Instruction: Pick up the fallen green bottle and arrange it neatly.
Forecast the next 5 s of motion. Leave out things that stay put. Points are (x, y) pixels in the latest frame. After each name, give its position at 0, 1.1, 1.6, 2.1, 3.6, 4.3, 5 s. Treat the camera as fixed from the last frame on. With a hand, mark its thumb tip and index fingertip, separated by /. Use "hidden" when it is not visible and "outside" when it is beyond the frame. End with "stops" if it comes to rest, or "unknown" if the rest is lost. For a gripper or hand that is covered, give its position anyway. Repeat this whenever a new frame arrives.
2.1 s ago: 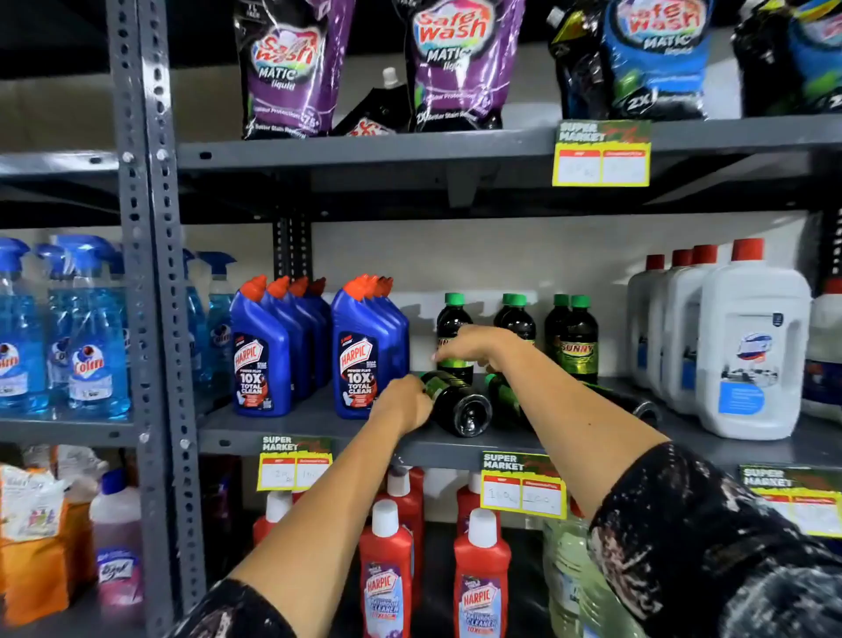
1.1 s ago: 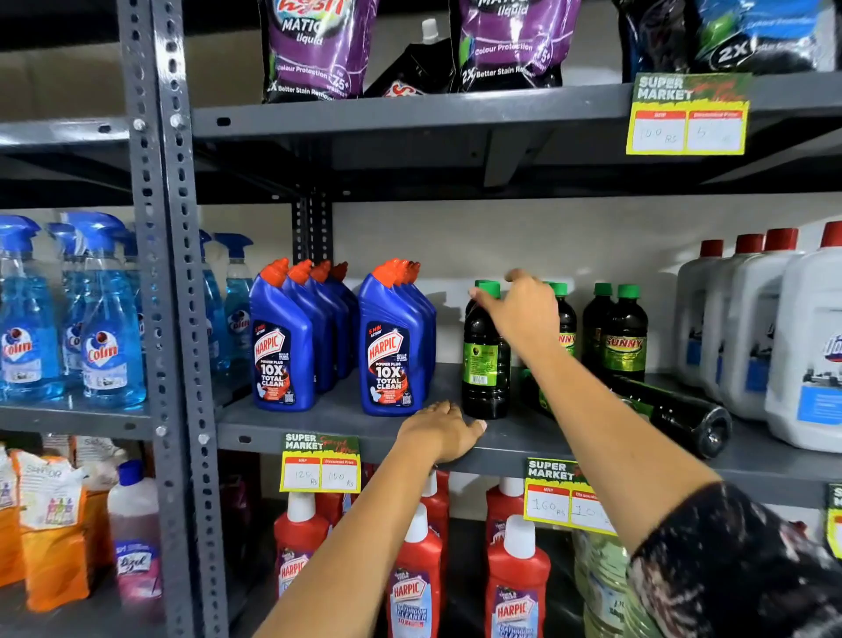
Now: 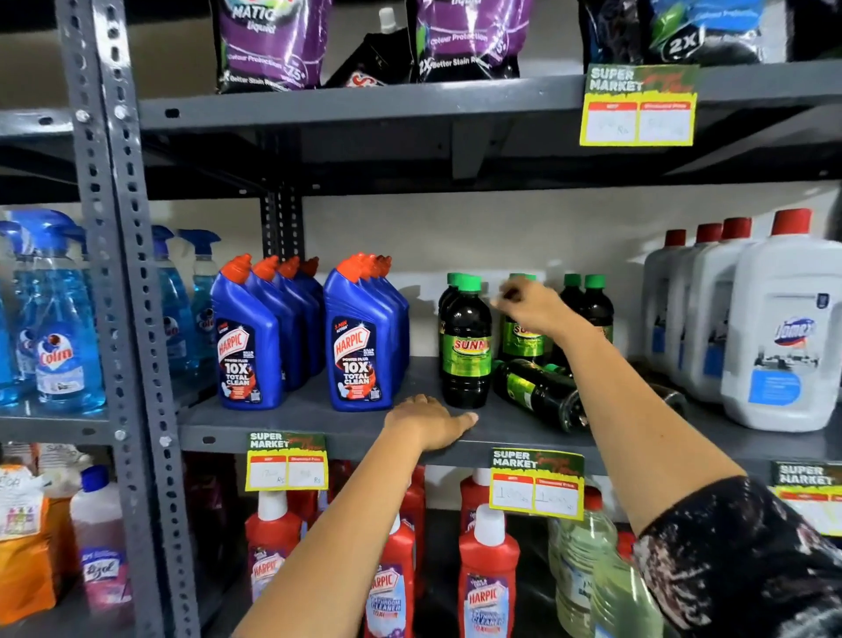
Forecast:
dark Sunny bottle with green cap: (539, 392) (524, 350) (536, 345) (536, 346) (529, 349) stops
dark Sunny bottle with green cap: (651, 392) (651, 392) (651, 392) (651, 392) (605, 348) (613, 350) (623, 351)
left hand: (474, 415)/(433, 398) (460, 421)/(454, 435) stops
right hand: (488, 303)/(499, 290) (519, 286)/(556, 254) (517, 277)/(525, 278) (517, 270)/(518, 283) (585, 266)/(618, 270) (618, 277)/(612, 276) (632, 277)/(627, 274)

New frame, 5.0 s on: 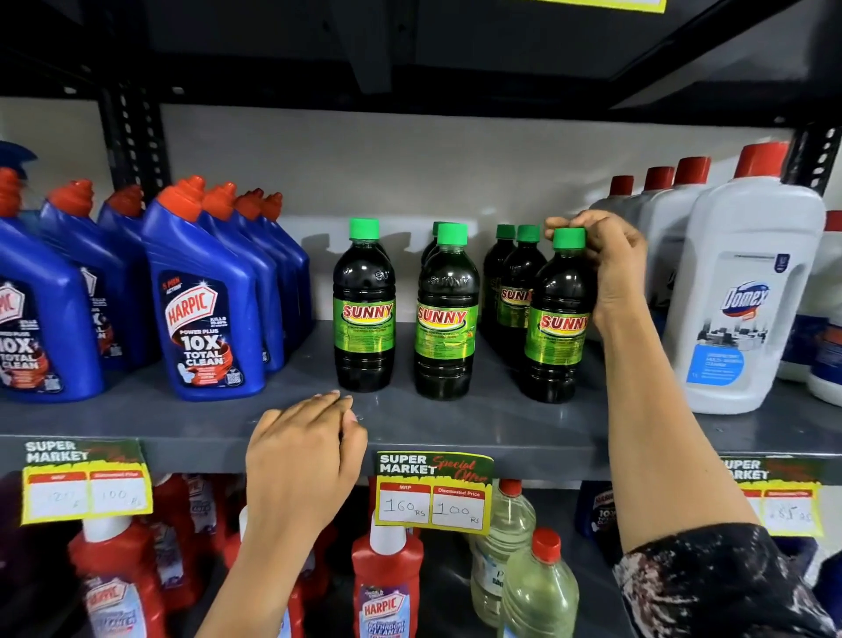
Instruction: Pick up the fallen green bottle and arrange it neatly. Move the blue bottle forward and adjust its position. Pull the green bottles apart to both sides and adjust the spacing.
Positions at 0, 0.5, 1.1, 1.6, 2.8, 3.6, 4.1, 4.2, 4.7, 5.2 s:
blue Harpic bottle with orange cap: (204, 301) (204, 301) (214, 297) (229, 296) (219, 303) stops
left hand: (348, 418)/(346, 423) (164, 373)/(136, 319) (106, 380)/outside (103, 379)/outside (400, 376)/(344, 338) (391, 387)/(337, 339) (392, 390)/(342, 344) (391, 390)/(344, 346) (461, 392)/(435, 363) (491, 384)/(438, 348)
right hand: (575, 228)/(569, 224) (404, 229)/(380, 232) (140, 373)/(259, 300) (158, 374)/(261, 312) (407, 380)/(470, 334) (420, 389)/(480, 334) (422, 392)/(474, 337) (422, 393)/(474, 337) (527, 391)/(601, 360) (517, 390)/(563, 343)

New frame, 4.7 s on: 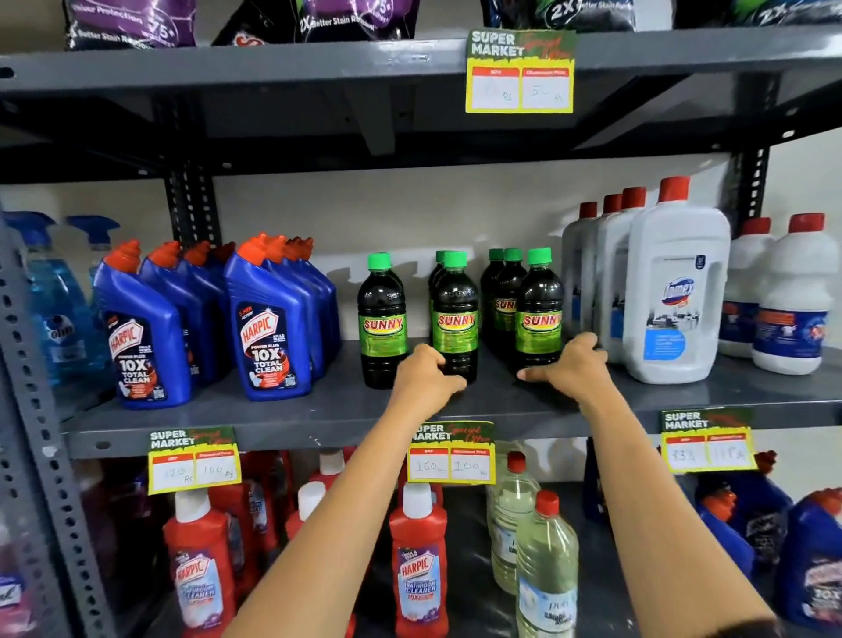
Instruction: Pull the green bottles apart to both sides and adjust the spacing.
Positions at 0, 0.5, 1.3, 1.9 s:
left hand: (463, 378)/(441, 359) (487, 374)/(444, 351) (493, 383)/(434, 355) (698, 358)/(631, 335)
right hand: (515, 375)/(573, 348) (508, 376)/(544, 338) (513, 378)/(557, 354) (729, 360)/(742, 359)

